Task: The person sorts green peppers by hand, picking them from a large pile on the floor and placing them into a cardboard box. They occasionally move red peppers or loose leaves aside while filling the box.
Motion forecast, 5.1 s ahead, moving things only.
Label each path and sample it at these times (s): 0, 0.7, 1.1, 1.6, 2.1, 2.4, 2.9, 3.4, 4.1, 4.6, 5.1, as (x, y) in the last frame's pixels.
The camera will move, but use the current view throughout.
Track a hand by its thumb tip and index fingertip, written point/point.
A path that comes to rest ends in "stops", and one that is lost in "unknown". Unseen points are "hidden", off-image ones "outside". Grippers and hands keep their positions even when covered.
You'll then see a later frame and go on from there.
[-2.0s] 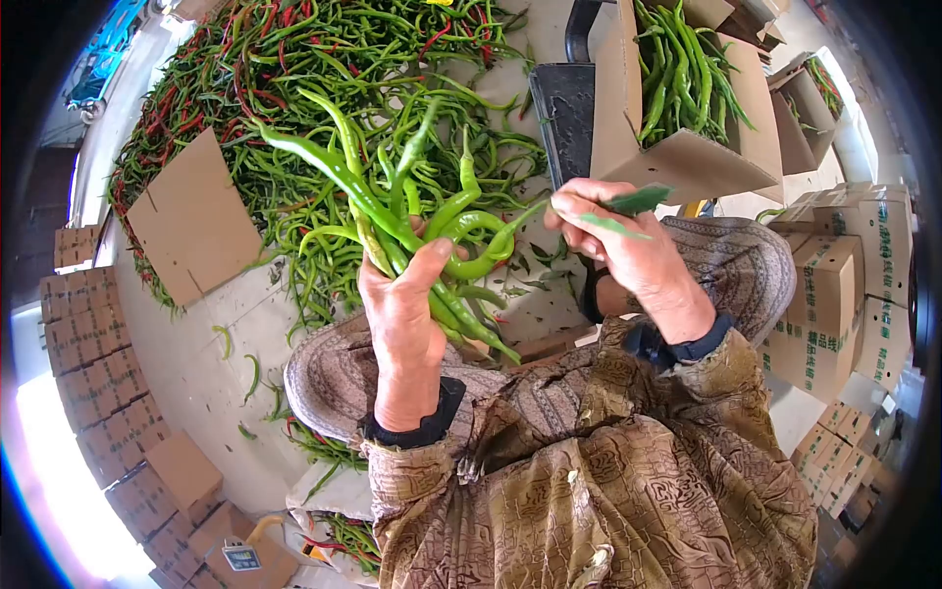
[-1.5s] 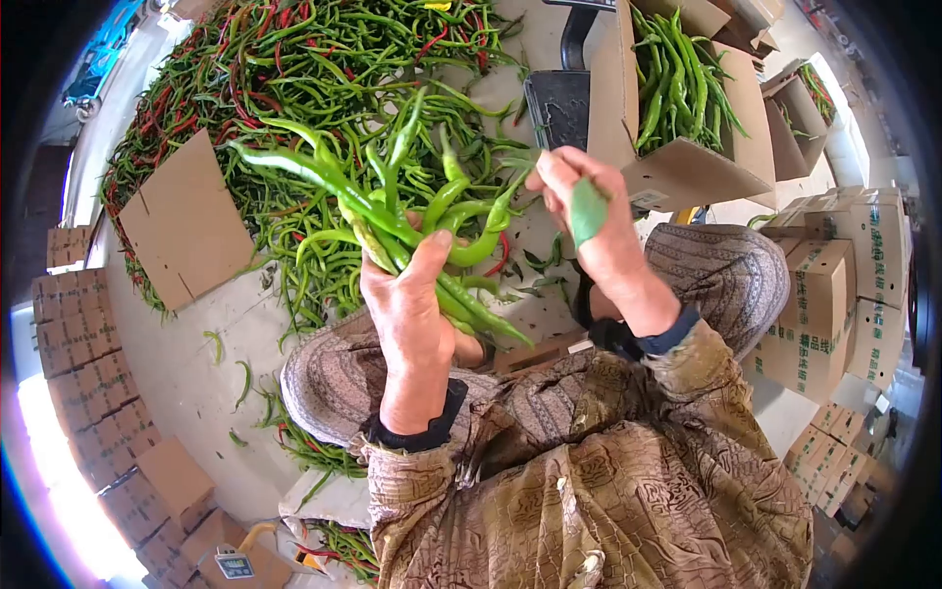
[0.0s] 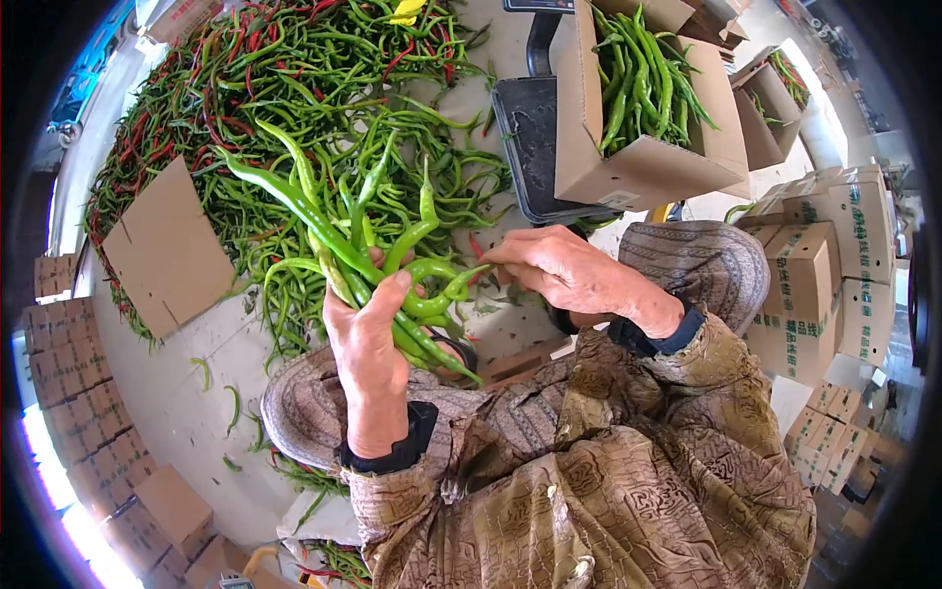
bunch of green peppers: (371, 268) (373, 273) (364, 274) (412, 262) (389, 256) (385, 257) (414, 259) (354, 264) (442, 215) (464, 222) (513, 221)
curled green pepper: (445, 294) (441, 303) (436, 297) (491, 332) (728, 106) hidden hidden hidden hidden hidden hidden
long pale blemished green pepper: (312, 206) (309, 205) (296, 224) (363, 181) (353, 165) (335, 159) (391, 161) (307, 218) (398, 186) (427, 170) (435, 199)
left hand: (406, 276)/(378, 252) (405, 278)/(376, 251) (394, 277)/(368, 252) (453, 293)/(422, 248) (429, 280)/(397, 252) (426, 273)/(398, 244) (469, 307)/(450, 246) (400, 292)/(390, 251) (460, 272)/(430, 228) (468, 271)/(433, 215) (457, 309)/(465, 223)
right hand: (517, 270)/(489, 259) (521, 285)/(496, 282) (546, 292)/(527, 290) (506, 288)/(485, 299) (748, 112)/(738, 110) (744, 126)/(735, 126) (474, 272)/(444, 265) (538, 155)/(499, 156) (445, 249)/(451, 234) (448, 239)/(434, 214) (502, 215)/(485, 207)

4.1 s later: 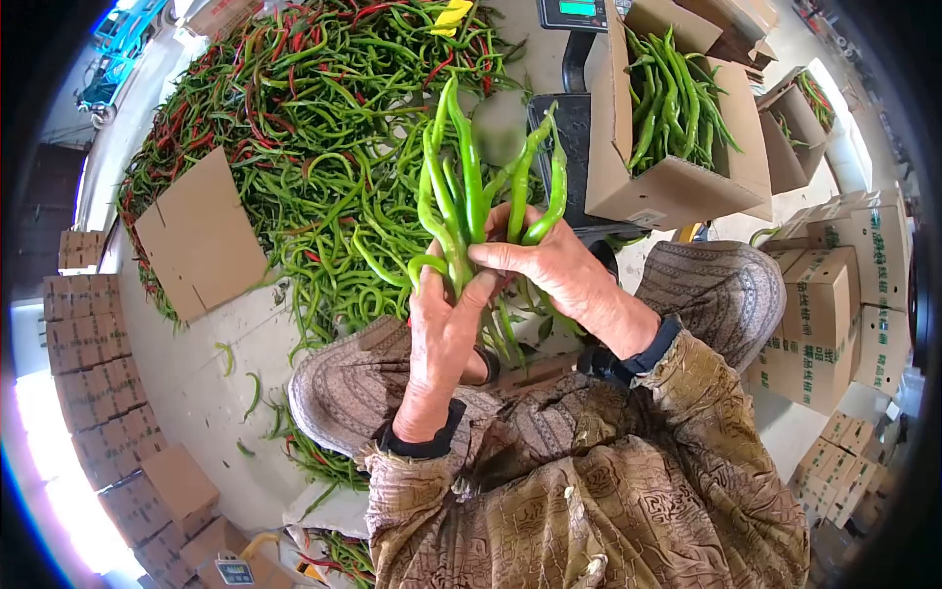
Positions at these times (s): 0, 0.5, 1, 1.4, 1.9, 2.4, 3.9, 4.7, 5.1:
bunch of green peppers: (478, 221) (499, 228) (544, 229) (610, 212) (626, 222) (579, 228) (566, 266) (552, 255) (553, 245)
long pale blemished green pepper: (439, 191) (466, 178) (474, 205) (467, 192) (160, 387) hidden hidden hidden hidden
left hand: (492, 275)/(466, 232) (499, 273)/(470, 221) (488, 306)/(500, 229) (420, 272)/(458, 251) (201, 411)/(200, 403) (309, 440)/(302, 413) (493, 315)/(505, 292) (544, 306)/(529, 283) (532, 301)/(526, 285)
right hand: (480, 252)/(486, 239) (483, 243)/(471, 219) (534, 223)/(519, 215) (626, 191)/(589, 184) (641, 198)/(605, 189) (572, 216)/(551, 208) (559, 270)/(534, 242) (556, 265)/(522, 214) (555, 255)/(530, 210)

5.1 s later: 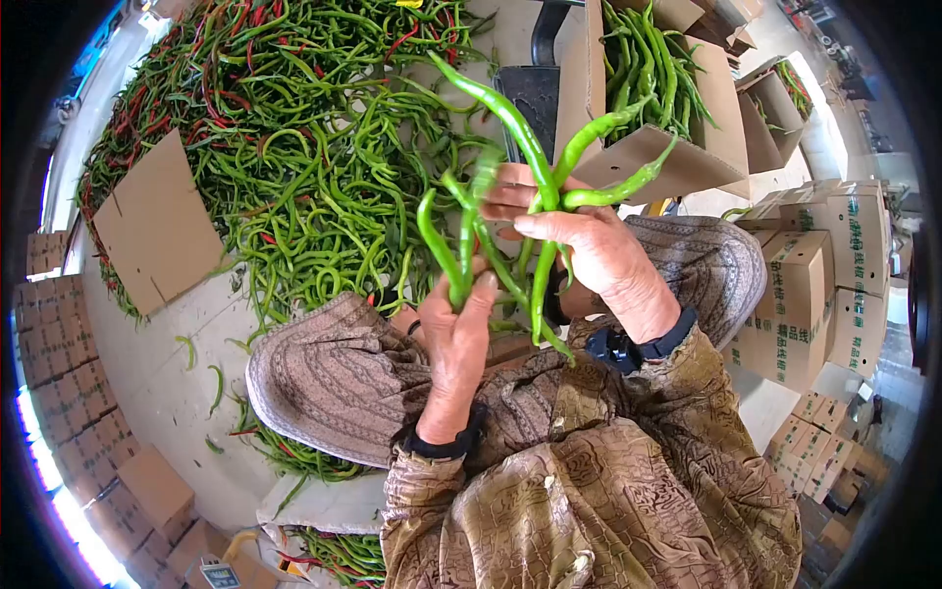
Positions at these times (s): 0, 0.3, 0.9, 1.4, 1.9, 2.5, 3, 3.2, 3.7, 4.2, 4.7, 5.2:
bunch of green peppers: (523, 214) (509, 220) (486, 245) (493, 231) (741, 108) (677, 80) (652, 66) (652, 66) (652, 66) hidden hidden hidden
pale green pepper: hidden hidden hidden hidden hidden hidden hidden hidden (311, 195) (311, 195) (311, 195) (330, 189)
left hand: (500, 276)/(492, 259) (479, 261)/(478, 246) (441, 243)/(451, 214) (464, 236)/(486, 213) (515, 278)/(522, 239) (218, 326)/(214, 286) (313, 295)/(313, 287) (328, 294)/(326, 288) (327, 245)/(323, 240) (342, 221)/(338, 215) (314, 305)/(317, 293) (343, 205)/(336, 202)
right hand: (526, 224)/(497, 176) (516, 211)/(498, 191) (535, 203)/(506, 215) (504, 264)/(490, 219) (728, 129)/(703, 99) (688, 121)/(692, 86) (706, 89)/(708, 71) (611, 162)/(593, 130) (445, 216)/(448, 209) (442, 213)/(443, 213) (432, 205)/(433, 206) (416, 183)/(424, 178)

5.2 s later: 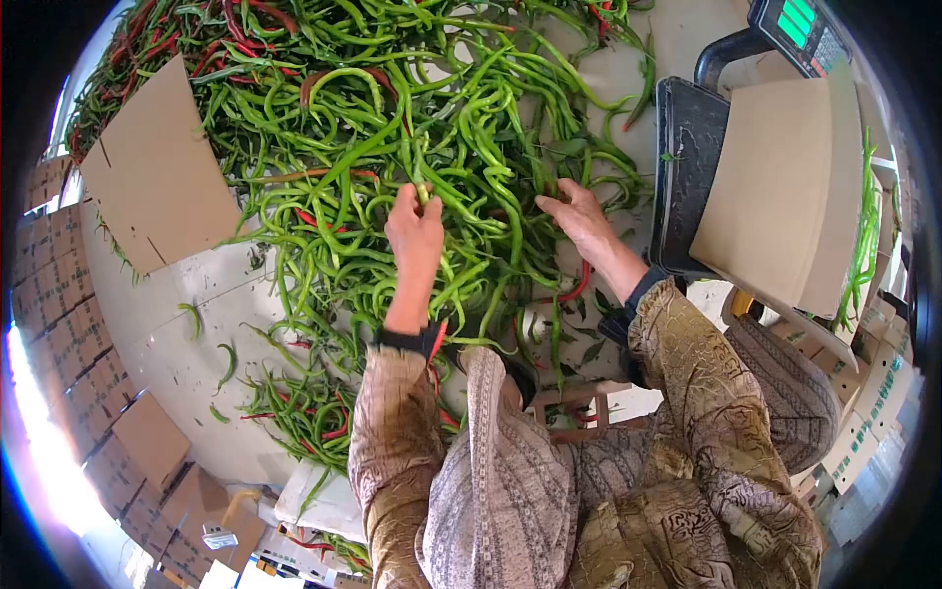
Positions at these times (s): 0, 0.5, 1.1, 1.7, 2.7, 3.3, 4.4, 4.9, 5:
pale green pepper: (419, 180) (383, 198) (411, 185) (377, 356) (394, 199) (446, 172) hidden hidden hidden
bunch of green peppers: hidden (482, 205) (476, 207) (506, 198) (478, 208) (474, 177) (204, 448) hidden hidden
left hand: (435, 204)/(421, 194) (390, 198)/(395, 185) (451, 202)/(430, 203) (371, 367)/(366, 352) (426, 244)/(414, 218) (479, 192)/(452, 186) (203, 494)/(124, 308) unknown
right hand: (541, 197)/(546, 187) (534, 209)/(533, 211) (494, 245)/(490, 239) (539, 221)/(533, 232) (513, 229)/(511, 208) (488, 228)/(491, 184) (706, 213)/(673, 186) unknown

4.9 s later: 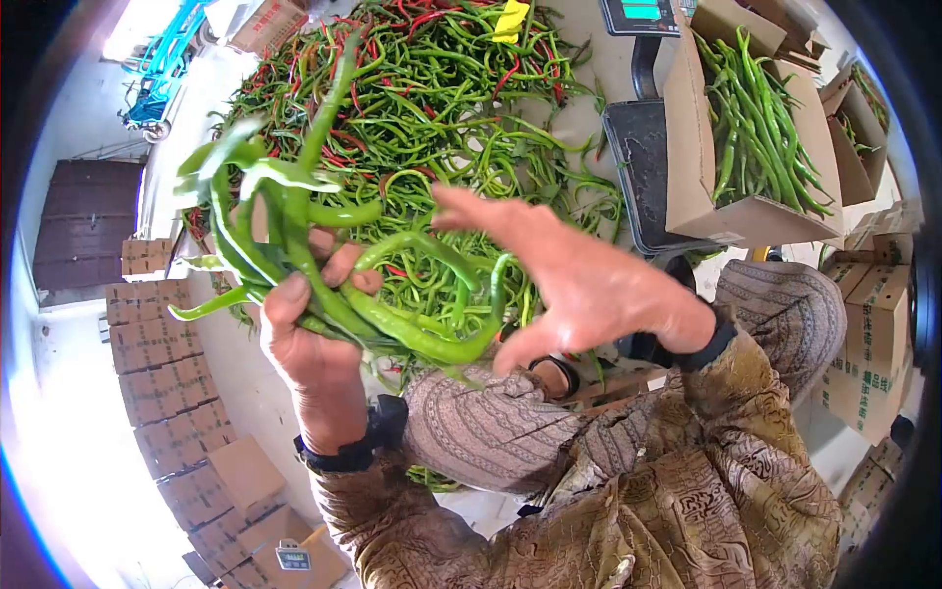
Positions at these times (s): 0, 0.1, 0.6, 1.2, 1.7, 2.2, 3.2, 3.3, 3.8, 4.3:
pale green pepper: (218, 264) (223, 272) (334, 318) (415, 314) (469, 289) (519, 270) (420, 313) (419, 312) (417, 316) (407, 320)
bunch of green peppers: (316, 265) (328, 269) (446, 304) (503, 304) (539, 285) (550, 265) (492, 285) (486, 292) (473, 320) (490, 289)
left hand: (290, 290)/(294, 215) (312, 299)/(314, 222) (427, 329)/(428, 268) (514, 334)/(489, 283) (571, 320)/(548, 277) (581, 301)/(551, 269) (499, 293)/(481, 265) (494, 291)/(475, 266) (472, 290)/(457, 280) (497, 309)/(483, 276)
right hand: (497, 318)/(453, 182) (496, 354)/(443, 202) (585, 267)/(570, 243) (660, 235)/(653, 230) (571, 313)/(541, 255) (557, 294)/(545, 263) (622, 236)/(623, 229) (642, 229)/(642, 218) (693, 179)/(670, 165) (514, 384)/(505, 358)

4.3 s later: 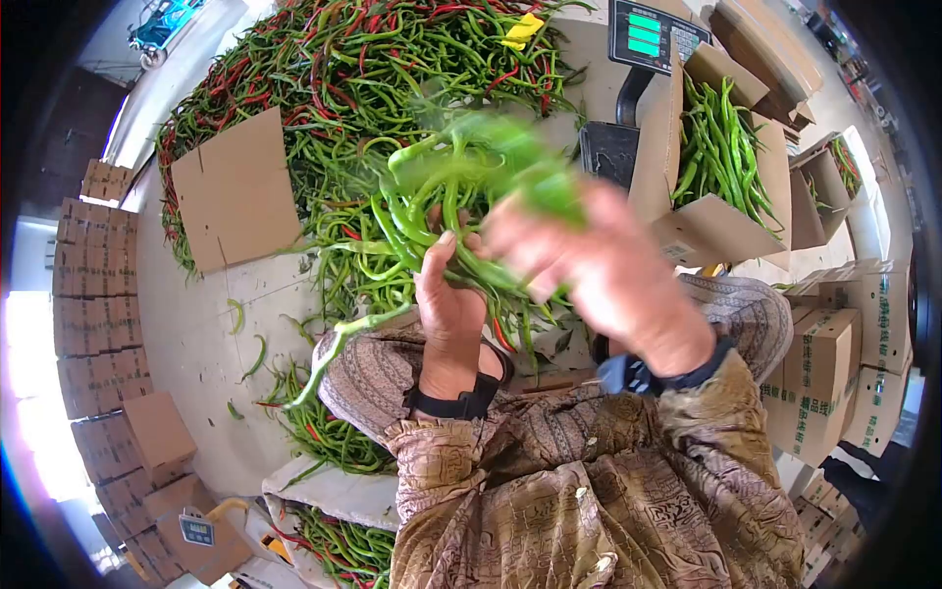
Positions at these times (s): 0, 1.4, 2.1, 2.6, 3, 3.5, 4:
pale green pepper: (368, 247) (463, 223) (497, 207) (474, 214) (449, 217) (411, 234) (430, 228)
bunch of green peppers: (471, 206) (561, 215) (550, 220) (548, 233) (547, 245) (633, 206) (681, 189)
small bunch of green peppers: hidden (498, 251) (514, 246) (505, 254) (487, 256) (465, 274) (475, 278)
left hand: (462, 252)/(453, 221) (546, 261)/(528, 217) (553, 249)/(535, 228) (539, 242)/(524, 224) (511, 227)/(503, 219) (469, 239)/(464, 223) (494, 245)/(482, 228)
right hand: (510, 237)/(493, 236) (582, 191)/(569, 187) (552, 223)/(542, 211) (557, 229)/(548, 225) (546, 247)/(535, 233) (635, 201)/(601, 175) (695, 191)/(650, 156)

